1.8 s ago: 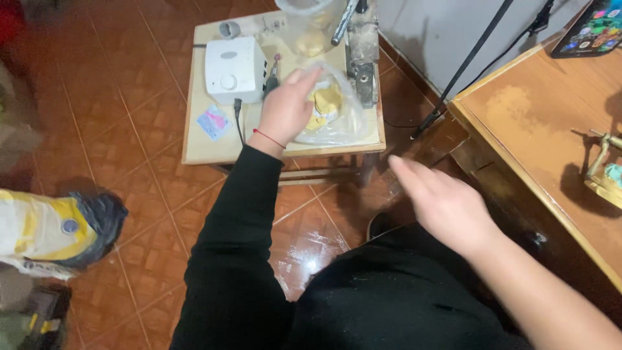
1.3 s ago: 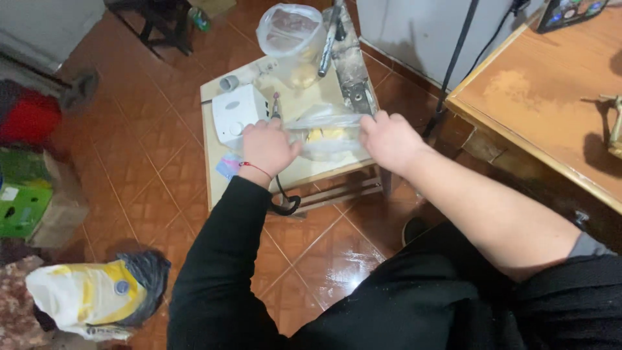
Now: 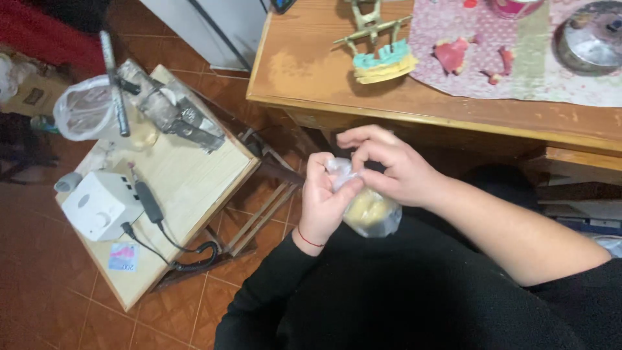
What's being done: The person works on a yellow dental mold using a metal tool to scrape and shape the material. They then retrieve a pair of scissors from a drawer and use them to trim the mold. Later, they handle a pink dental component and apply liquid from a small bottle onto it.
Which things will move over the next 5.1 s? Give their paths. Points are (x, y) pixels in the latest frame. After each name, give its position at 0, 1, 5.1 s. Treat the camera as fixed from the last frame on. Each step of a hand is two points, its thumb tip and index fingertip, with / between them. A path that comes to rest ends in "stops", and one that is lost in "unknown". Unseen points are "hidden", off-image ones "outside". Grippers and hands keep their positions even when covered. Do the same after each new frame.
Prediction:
clear plastic bag with yellow plaster pieces: (367, 204) (423, 197) hidden
left hand: (358, 181)/(341, 158) (397, 181)/(388, 184) (355, 153)/(334, 171)
right hand: (360, 176)/(360, 170) (400, 186)/(395, 137) unknown

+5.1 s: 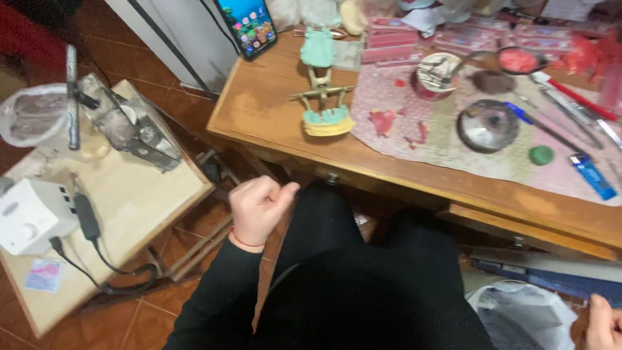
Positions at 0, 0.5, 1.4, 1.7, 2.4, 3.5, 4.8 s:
wooden drawer with metal knob: (530, 231) (530, 231) (530, 231) (530, 231) (530, 231) (503, 240) hidden
left hand: (297, 184)/(276, 199) (239, 159)/(237, 149) (187, 260)/(186, 247) (181, 254)/(150, 221) (162, 291)/(243, 269) (361, 211)/(331, 210) (319, 209)/(316, 199)

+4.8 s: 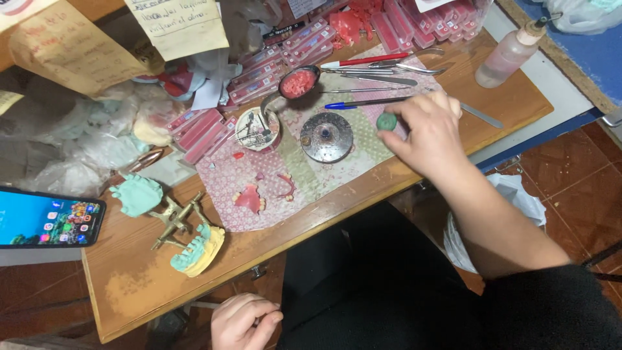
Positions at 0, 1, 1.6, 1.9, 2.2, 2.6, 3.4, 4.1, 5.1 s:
green bottle cap: (387, 122) (374, 49) stops
small translucent squeeze bottle: (508, 56) (508, 56) (396, 125) (377, 143) stops
left hand: (281, 314)/(271, 309) (280, 309)/(268, 304) (294, 300)/(284, 299) (293, 283)/(281, 283) (291, 271)/(280, 271) (288, 265)/(280, 267) stops
right hand: (379, 135)/(389, 112) (500, 78)/(537, 70) (391, 144)/(400, 103) (372, 161)/(374, 126) (374, 159)/(377, 126) (376, 155)/(376, 127) (376, 153)/(375, 128) stops

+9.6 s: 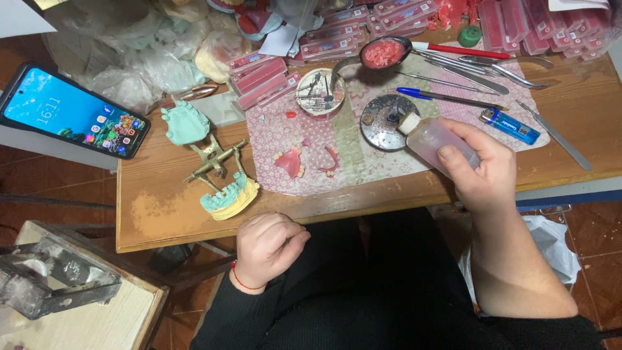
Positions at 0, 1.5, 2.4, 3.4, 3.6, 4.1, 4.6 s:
small translucent squeeze bottle: (440, 142) (440, 142) (441, 143) (441, 143) (441, 143) (484, 135) outside
left hand: (306, 233)/(299, 234) (307, 233)/(299, 234) (307, 233)/(298, 234) (307, 234)/(298, 233) (307, 233)/(298, 234) (305, 233)/(298, 234) (290, 232)/(284, 232)
right hand: (442, 148)/(442, 126) (443, 147)/(443, 126) (445, 147)/(444, 126) (446, 146)/(444, 126) (446, 145)/(444, 125) (516, 144)/(482, 119) (611, 123)/outside

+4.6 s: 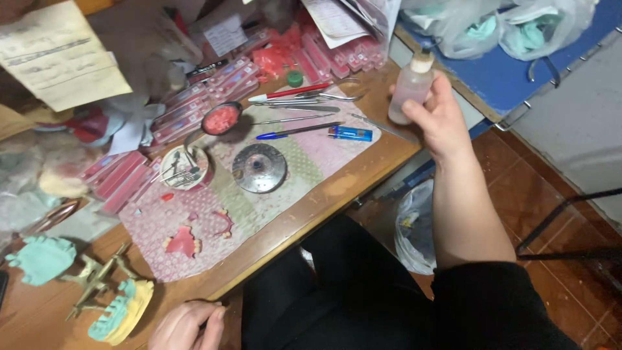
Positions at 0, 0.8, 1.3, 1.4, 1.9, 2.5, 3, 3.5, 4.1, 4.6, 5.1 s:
small translucent squeeze bottle: (411, 90) (418, 75) (418, 75) (418, 75) (418, 75) (418, 75) hidden hidden hidden hidden hidden
blue lighter: (351, 133) (348, 128) (307, 118) (303, 111) (322, 124) stops
blue-capped ballpoint pen: (297, 130) (297, 130) (294, 109) (297, 99) (304, 101) stops
flat steel scalpel: (387, 128) (387, 128) (387, 128) (387, 128) (373, 117) (362, 107) (333, 100) (341, 100) hidden hidden hidden
thin metal dental probe: (294, 119) (294, 119) (294, 119) (294, 97) hidden hidden hidden hidden hidden hidden hidden
brass articulator with green and yellow dental casts: (97, 282) (97, 282) (97, 282) (97, 282) (97, 282) (97, 282) (97, 282) (97, 282) (97, 282) (116, 274) (101, 285)
left hand: (221, 302)/(215, 305) (230, 300)/(223, 304) (230, 298)/(222, 303) (229, 297)/(222, 302) (230, 298)/(223, 303) (236, 298)/(227, 304) (238, 299)/(226, 304) (216, 330)/(198, 337) (63, 298)/outside (107, 263)/(13, 251) (98, 272)/(22, 269)
right hand: (407, 103)/(414, 70) (371, 135)/(369, 128) (336, 138)/(319, 127) (332, 138)/(313, 121) (361, 137)/(352, 114) (392, 118)/(384, 113) (377, 125)/(364, 118) (359, 137)/(364, 137) unknown

